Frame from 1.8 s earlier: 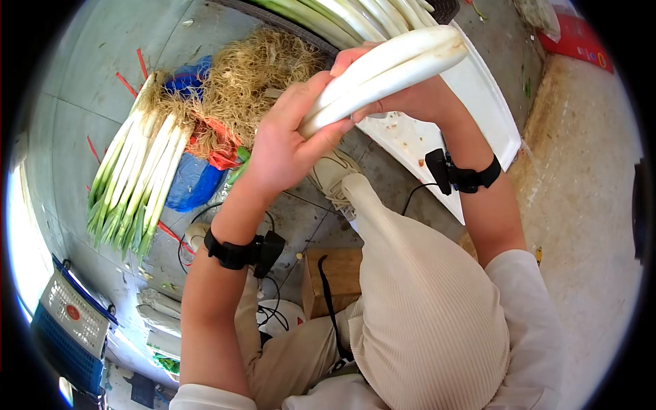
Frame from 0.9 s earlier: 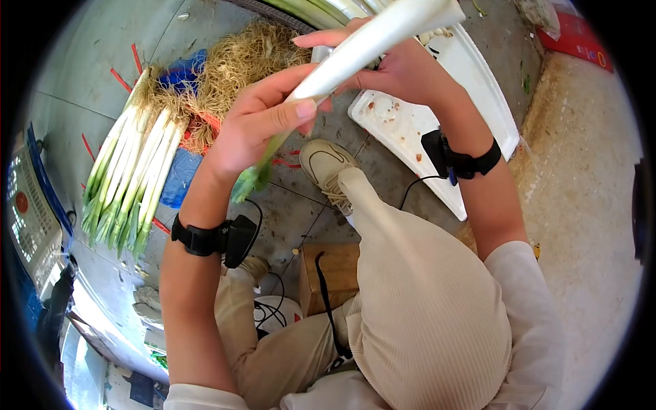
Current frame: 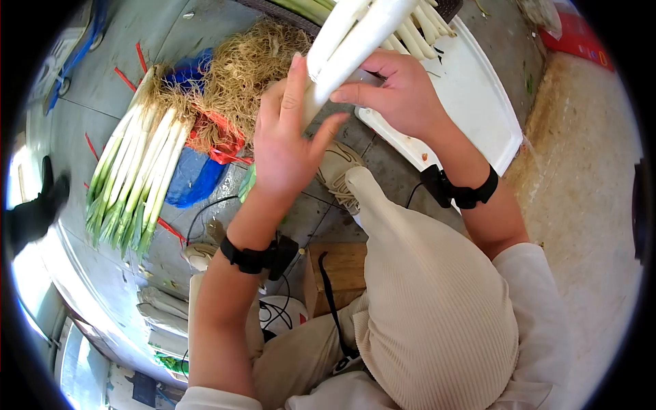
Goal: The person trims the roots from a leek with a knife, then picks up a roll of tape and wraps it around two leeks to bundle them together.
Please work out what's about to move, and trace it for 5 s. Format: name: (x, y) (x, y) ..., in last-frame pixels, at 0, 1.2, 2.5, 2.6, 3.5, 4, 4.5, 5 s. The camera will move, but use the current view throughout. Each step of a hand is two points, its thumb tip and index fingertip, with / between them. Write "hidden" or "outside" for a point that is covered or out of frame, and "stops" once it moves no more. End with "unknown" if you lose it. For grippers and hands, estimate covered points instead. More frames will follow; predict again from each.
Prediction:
pair of trimmed leeks: (328, 67) (336, 80) (345, 86) (345, 89) (346, 81) (336, 81) (340, 100) (347, 94)
roll of clear tape: (365, 79) (377, 66) (393, 78) (393, 81) (370, 103) (383, 95) (388, 95) (374, 109)
left hand: (334, 108)/(303, 54) (332, 107)/(319, 85) (324, 126)/(324, 78) (325, 131)/(336, 85) (335, 107)/(323, 79) (317, 111)/(309, 85) (321, 138)/(330, 114) (343, 113)/(345, 76)
right hand: (335, 93)/(328, 71) (349, 84)/(340, 60) (360, 94)/(345, 45) (358, 96)/(338, 51) (350, 84)/(349, 65) (367, 107)/(362, 69) (355, 115)/(332, 69) (355, 105)/(344, 70)

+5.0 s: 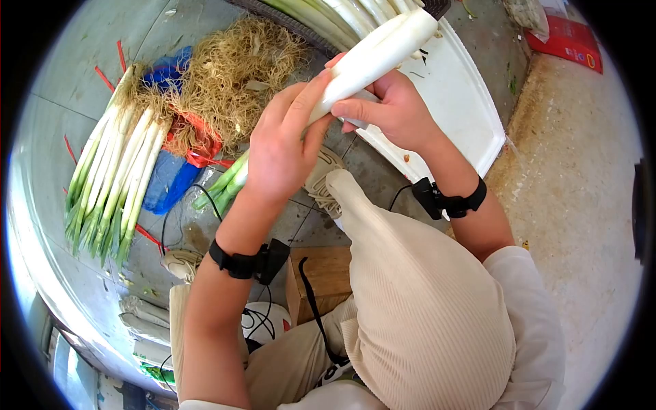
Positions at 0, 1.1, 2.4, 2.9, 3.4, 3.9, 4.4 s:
pair of trimmed leeks: (330, 92) (322, 89) (306, 77) (302, 71) (310, 86) (291, 75) (307, 99)
roll of clear tape: (359, 109) (356, 106) (351, 83) (351, 86) (349, 93) (342, 89) (352, 85)
left hand: (326, 113)/(328, 73) (323, 116)/(310, 69) (314, 115)/(285, 63) (297, 98)/(284, 59) (303, 109)/(301, 91) (287, 81)/(281, 80) (291, 92)/(309, 111)
right hand: (339, 103)/(328, 67) (338, 94)/(327, 76) (328, 72)/(321, 57) (337, 98)/(329, 63) (323, 92)/(315, 73) (330, 98)/(321, 67) (319, 106)/(299, 73)

